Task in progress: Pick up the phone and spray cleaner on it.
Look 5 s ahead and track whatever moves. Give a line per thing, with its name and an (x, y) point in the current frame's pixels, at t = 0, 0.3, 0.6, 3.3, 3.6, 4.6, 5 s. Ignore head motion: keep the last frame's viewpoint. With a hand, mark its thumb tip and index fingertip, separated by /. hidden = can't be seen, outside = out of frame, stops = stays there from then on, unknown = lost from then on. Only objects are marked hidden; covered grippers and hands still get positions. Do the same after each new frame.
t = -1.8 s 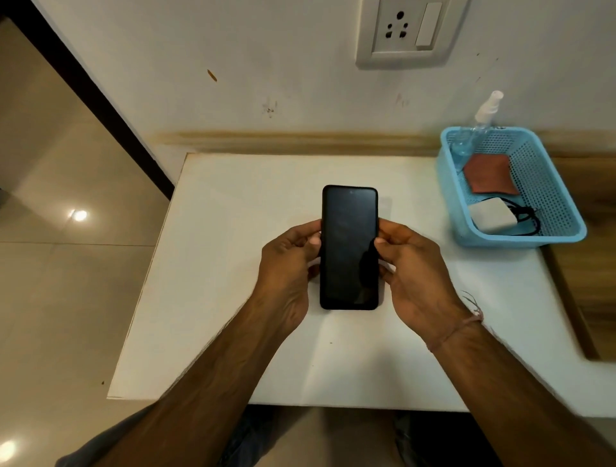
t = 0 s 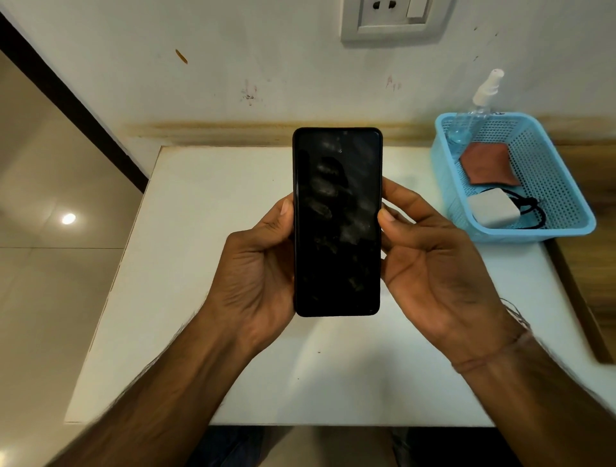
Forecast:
black smartphone: (337, 221) (335, 220) (328, 225) (302, 215) (316, 218) (319, 220) (309, 215)
clear spray bottle: (475, 110) (475, 110) (475, 110) (345, 262) (396, 203) (377, 214) (389, 249)
left hand: (302, 218)/(326, 198) (298, 209)/(327, 203) (288, 206)/(325, 204) (279, 197)/(314, 208) (276, 200)/(314, 202) (280, 202)/(317, 201) (272, 198)/(307, 197)
right hand: (381, 220)/(367, 181) (372, 214)/(362, 182) (365, 217)/(356, 185) (335, 223)/(334, 184) (361, 202)/(403, 117) (358, 202)/(371, 147) (362, 237)/(379, 168)

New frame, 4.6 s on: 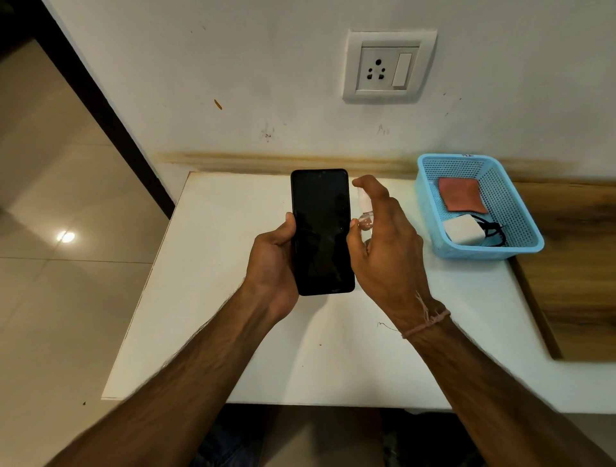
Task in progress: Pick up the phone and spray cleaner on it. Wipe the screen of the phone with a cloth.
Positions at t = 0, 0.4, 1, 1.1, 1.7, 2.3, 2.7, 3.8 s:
black smartphone: (322, 232) (315, 228) (311, 223) (311, 223) (313, 225) (315, 225) (316, 226) (321, 226)
clear spray bottle: (367, 226) (374, 251) (369, 284) (368, 284) (397, 182) (370, 178) stops
orange cleaning cloth: (462, 195) (462, 195) (462, 195) (462, 195) (462, 195) (462, 195) (462, 195) (472, 175)
left hand: (292, 217)/(321, 219) (286, 214)/(313, 215) (278, 212)/(305, 210) (279, 211)/(306, 210) (285, 210)/(311, 209) (285, 211)/(312, 209) (287, 211)/(313, 209) (293, 212)/(318, 208)
right hand: (353, 218)/(363, 178) (356, 244)/(368, 192) (350, 274)/(360, 234) (348, 274)/(359, 233) (370, 184)/(392, 151) (349, 188)/(372, 161) (349, 188)/(371, 160) (466, 160)/(475, 183)

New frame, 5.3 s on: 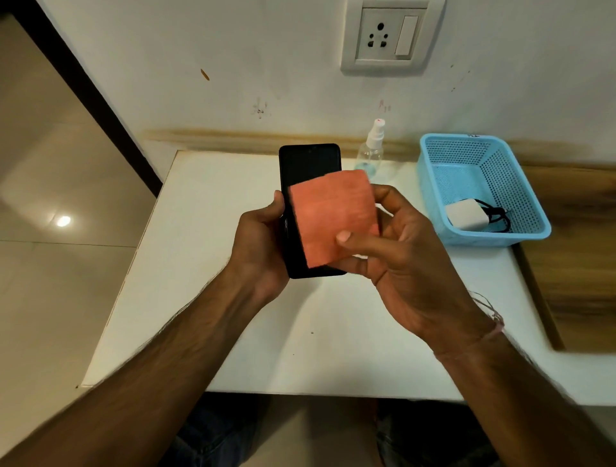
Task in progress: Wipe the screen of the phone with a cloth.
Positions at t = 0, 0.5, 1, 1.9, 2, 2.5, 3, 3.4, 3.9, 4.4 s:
black smartphone: (306, 197) (313, 209) (308, 194) (290, 194) (295, 198) (293, 192) (313, 199) (315, 206) (316, 202) (318, 208)
orange cleaning cloth: (334, 216) (342, 218) (313, 229) (313, 205) (317, 174) (312, 212) (330, 271) (324, 156) (318, 262) (331, 155)
left hand: (284, 199)/(307, 201) (282, 198)/(310, 198) (277, 189)/(313, 195) (267, 175)/(318, 174) (270, 176)/(314, 173) (271, 177)/(320, 177) (277, 181)/(327, 179) (283, 184)/(321, 182) (277, 186)/(331, 188) (281, 187)/(322, 185)
right hand: (344, 229)/(348, 189) (350, 218)/(355, 209) (318, 257)/(319, 222) (339, 243)/(311, 195) (335, 205)/(314, 156) (339, 238)/(313, 200) (353, 315)/(330, 262) (340, 189)/(323, 141) (351, 313)/(309, 265) (353, 188)/(329, 137)

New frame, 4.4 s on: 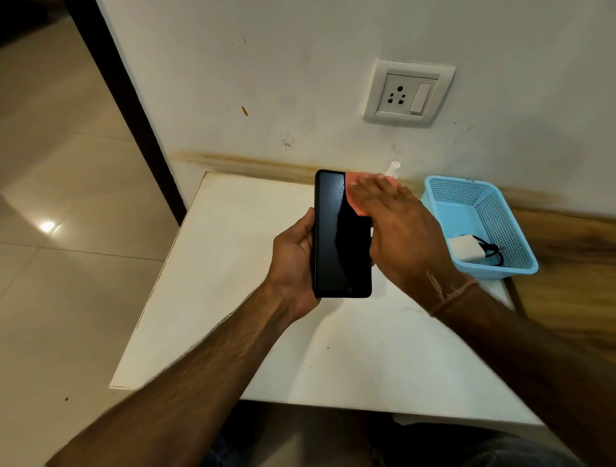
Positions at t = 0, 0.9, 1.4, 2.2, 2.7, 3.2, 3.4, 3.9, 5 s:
orange cleaning cloth: (361, 191) (353, 255) (337, 229) (359, 194) (370, 286) (366, 253) (357, 196) (361, 244) (359, 205)
right hand: (375, 219)/(357, 175) (372, 281)/(355, 250) (351, 261)/(333, 224) (374, 216)/(356, 172) (393, 342)/(358, 288) (391, 279)/(357, 240) (371, 222)/(347, 175) (379, 284)/(355, 235) (358, 232)/(347, 184)

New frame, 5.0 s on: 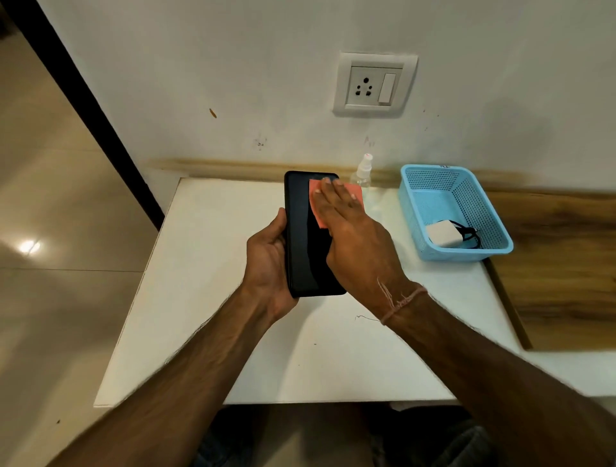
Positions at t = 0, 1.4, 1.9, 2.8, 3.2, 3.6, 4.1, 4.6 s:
black smartphone: (312, 235) (307, 232) (315, 219) (311, 228) (309, 222) (307, 228) (293, 223) (291, 219)
orange cleaning cloth: (332, 200) (325, 229) (323, 250) (333, 299) (310, 254) (332, 251) (313, 261) (363, 255)
left hand: (283, 213)/(319, 212) (284, 212)/(324, 214) (283, 210)/(325, 214) (285, 209)/(329, 211) (284, 211)/(326, 215) (283, 210)/(324, 212) (271, 209)/(312, 208) (267, 204)/(310, 200)
right hand: (334, 227)/(319, 180) (325, 271)/(306, 222) (340, 295)/(307, 245) (356, 328)/(317, 278) (310, 291)/(296, 248) (335, 279)/(319, 237) (324, 284)/(308, 264) (351, 253)/(351, 249)

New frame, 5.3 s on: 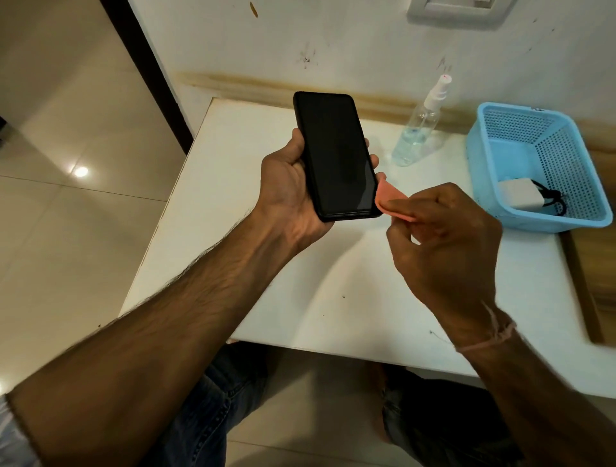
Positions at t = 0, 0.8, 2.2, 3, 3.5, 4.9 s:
black smartphone: (337, 157) (343, 159) (370, 161) (373, 164) (378, 170) (373, 177)
orange cleaning cloth: (394, 202) (349, 213) (420, 124) (449, 91) (458, 81) (414, 71)
left hand: (304, 134)/(355, 138) (308, 138)/(365, 148) (328, 135)/(383, 139) (336, 127)/(392, 132) (344, 131)/(395, 134) (354, 142)/(395, 161)
right hand: (393, 215)/(394, 198) (345, 240)/(348, 215) (418, 156)/(428, 120) (449, 116)/(463, 79) (454, 114)/(466, 77) (405, 99)/(405, 60)

